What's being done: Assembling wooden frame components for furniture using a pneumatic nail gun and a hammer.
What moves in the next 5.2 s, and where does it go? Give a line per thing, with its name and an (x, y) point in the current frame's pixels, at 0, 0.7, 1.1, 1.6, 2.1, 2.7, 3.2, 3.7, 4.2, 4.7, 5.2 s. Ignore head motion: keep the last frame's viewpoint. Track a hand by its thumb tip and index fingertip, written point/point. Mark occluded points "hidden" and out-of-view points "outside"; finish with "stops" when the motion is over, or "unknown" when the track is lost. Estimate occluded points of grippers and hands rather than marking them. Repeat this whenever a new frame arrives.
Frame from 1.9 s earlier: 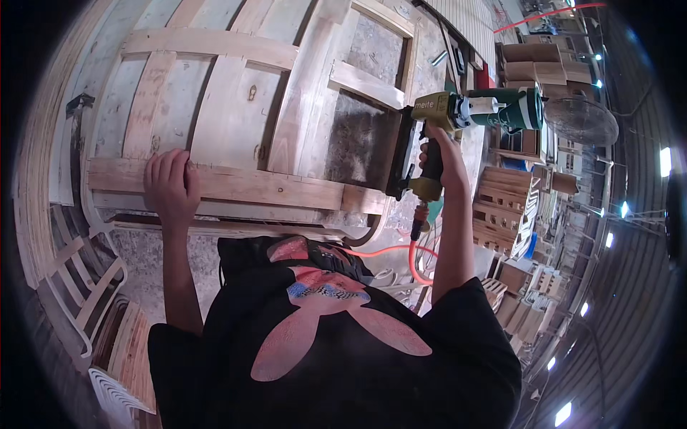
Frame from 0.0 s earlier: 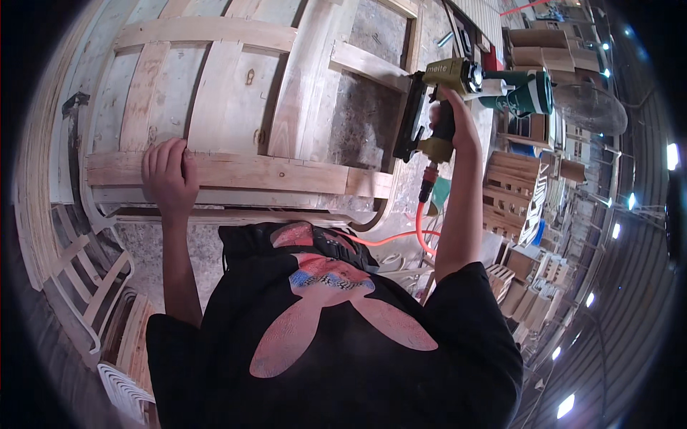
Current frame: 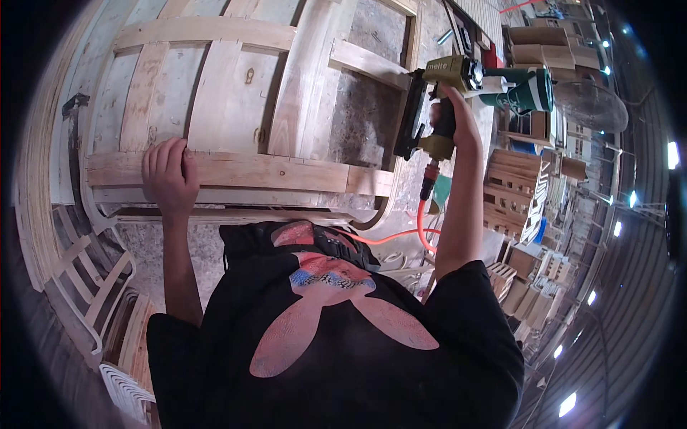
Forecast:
olive-green pneumatic nail gun: (440, 99) (441, 218) (418, 227) (414, 218) (405, 226) (411, 239) (419, 241) (419, 237) (417, 238) (425, 239) (419, 216)
claw hammer: (73, 148) (73, 148) (73, 148) (73, 148) (73, 136) (122, 95) (371, 178) (369, 185) (374, 188) (316, 174) (281, 172)
left hand: (186, 152)/(183, 140) (184, 149)/(182, 140) (187, 149)/(183, 140) (182, 150)/(178, 138) (78, 138)/(66, 150) (122, 101)/(132, 116) (349, 203)/(342, 193) (358, 206)/(348, 192) (360, 214)/(348, 206) (310, 198)/(298, 189) (279, 197)/(268, 190)
right hand: (446, 85)/(438, 95) (438, 213)/(431, 220) (418, 223)/(411, 228) (417, 216)/(414, 220) (408, 223)/(404, 224) (408, 237)/(403, 242) (415, 242)/(409, 243) (416, 240)/(410, 242) (415, 240)/(410, 245) (422, 240)/(415, 243) (413, 218)/(407, 225)

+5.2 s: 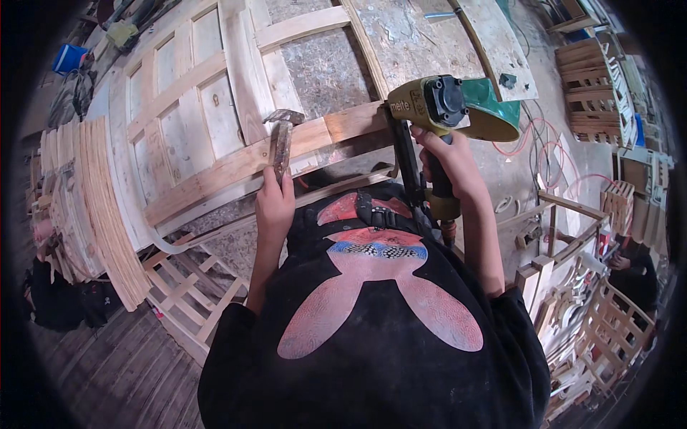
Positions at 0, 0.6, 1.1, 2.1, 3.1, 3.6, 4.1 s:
olive-green pneumatic nail gun: (427, 127) (428, 129) (428, 134) (441, 158) (539, 122) (516, 120) (506, 183)
claw hammer: (280, 153) (285, 150) (284, 150) (287, 148) (299, 127) (287, 165) (287, 165)
left hand: (286, 174)/(277, 173) (288, 172)/(280, 172) (289, 171)/(279, 171) (289, 172)/(280, 170) (308, 120)/(302, 106) (371, 112)/(368, 100) (430, 200)/(427, 164)
right hand: (416, 132)/(420, 144) (413, 132)/(417, 145) (412, 138)/(416, 148) (431, 157)/(432, 164) (551, 142)/(513, 108) (517, 143)/(492, 106) (513, 207)/(496, 178)

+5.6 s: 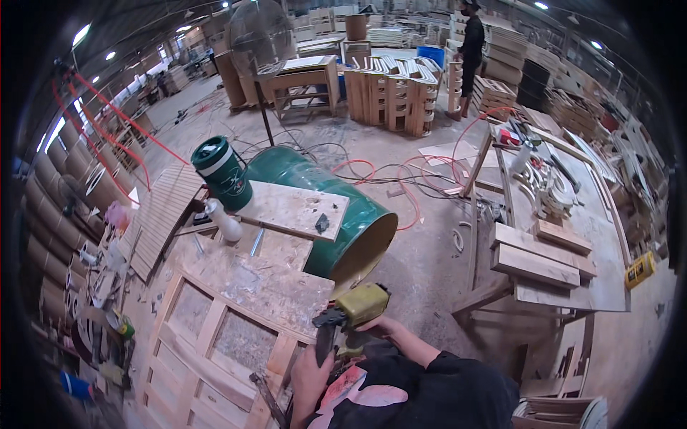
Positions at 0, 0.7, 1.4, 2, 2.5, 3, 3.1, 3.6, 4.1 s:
olive-green pneumatic nail gun: (352, 314) (330, 330) (360, 280) (403, 274) (436, 269) (437, 260) (436, 257) (425, 254) (427, 268)
silver strip of staples: (257, 242) (257, 242) (257, 242) (257, 242) (257, 242) (270, 238) (292, 234) (394, 251) hidden
left hand: (332, 356)/(316, 350) (299, 369)/(275, 358) (327, 317)/(302, 307) (342, 323)/(327, 317) (267, 268)/(262, 267) (269, 245)/(275, 247) (289, 245)/(297, 244) (386, 274)/(379, 267) (382, 291)/(371, 275)
right hand: (359, 331)/(346, 318) (341, 344)/(340, 319) (363, 285)/(351, 276) (418, 261)/(403, 257) (451, 255)/(440, 251) (453, 250)/(436, 244) (451, 249)/(431, 241) (452, 265)/(423, 253) (448, 267)/(424, 263)

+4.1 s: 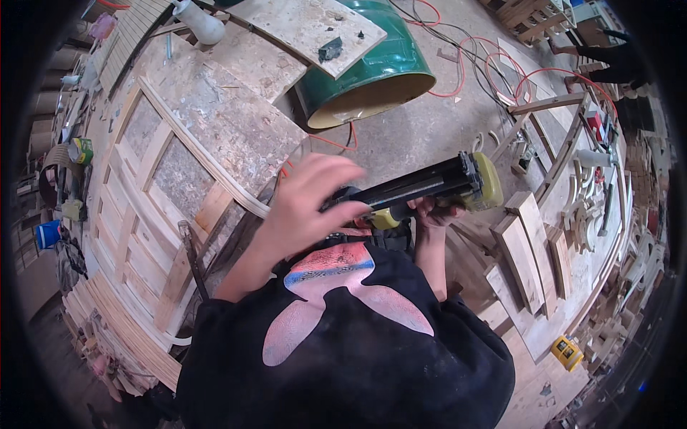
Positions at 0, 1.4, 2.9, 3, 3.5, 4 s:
olive-green pneumatic nail gun: (435, 195) (350, 174) (244, 203) (244, 204) (250, 207) (253, 207)
left hand: (357, 207)/(354, 176) (214, 259)/(215, 175) (290, 272)/(291, 271) (290, 271)/(291, 270) (287, 271)/(289, 270) (284, 275)/(286, 275)
right hand: (458, 214)/(435, 187) (443, 160)/(386, 114) (233, 211)/(244, 200) (234, 212)/(243, 202) (240, 215)/(248, 205) (244, 215)/(252, 203)

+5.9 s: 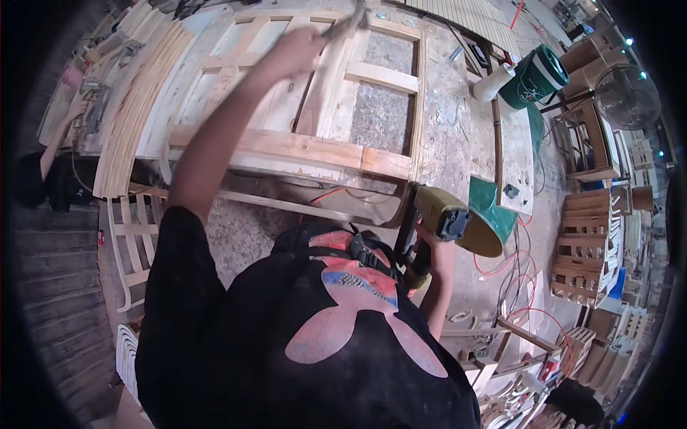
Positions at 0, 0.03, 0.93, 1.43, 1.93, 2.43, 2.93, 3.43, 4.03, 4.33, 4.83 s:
olive-green pneumatic nail gun: (432, 225) (432, 225) (430, 224) (427, 224) (430, 225) (427, 223) (431, 221) (435, 222) (431, 222) (435, 224) (461, 225)
claw hammer: (335, 31) (338, 11) (339, 19) (339, 23) (313, 78) (287, 24) (311, 54) (238, 90) (174, 139) (312, 63) (480, 114)
left hand: (327, 47)/(317, 54) (331, 25)/(320, 35) outside (347, 41)/(331, 53) (305, 97)/(292, 98) (299, 50)/(285, 52) (284, 75)/(281, 84) unknown
right hand: (419, 227)/(421, 227) (419, 227)/(422, 227) (417, 227)/(420, 231) (414, 228)/(418, 231) (415, 228)/(418, 229) (415, 228)/(418, 227) (418, 227)/(420, 226) (426, 225)/(427, 224) (423, 225)/(425, 223) (420, 228)/(425, 225) (451, 226)/(451, 224)

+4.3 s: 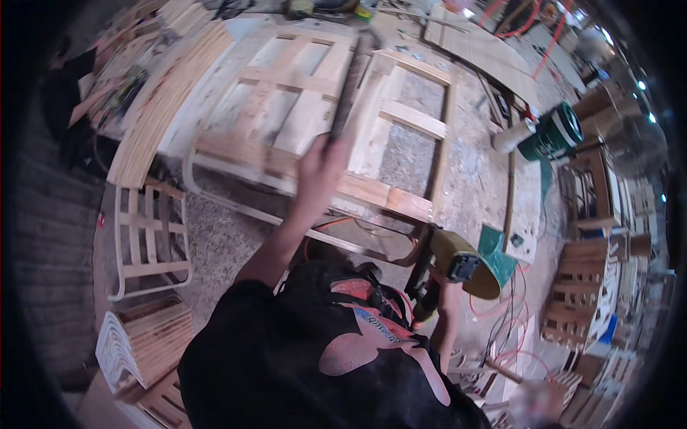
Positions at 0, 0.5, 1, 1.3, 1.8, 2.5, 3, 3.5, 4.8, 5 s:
olive-green pneumatic nail gun: (444, 266) (471, 269) (430, 298) (413, 308) (396, 318) (380, 296) (380, 293) (383, 295) (381, 301) (361, 309)
claw hammer: (347, 94) (494, 165) (494, 165) (494, 165) hidden hidden hidden hidden hidden hidden
left hand: (345, 144)/(346, 147) (402, 276)/(391, 289) (381, 303)/(392, 267) (397, 307)/(388, 284) (397, 331)/(391, 318) (392, 312)/(385, 300) (393, 310)/(386, 298) (393, 314)/(387, 301) (388, 319)/(383, 305) (366, 329)/(359, 314)
right hand: (431, 268)/(435, 266) (463, 269)/(462, 267) (462, 321)/(454, 292) (433, 316)/(424, 307) (399, 320)/(379, 325) (369, 317)/(384, 289) (369, 316)/(379, 288) (370, 318)/(381, 286) (370, 321)/(382, 290) (352, 332)/(364, 297)

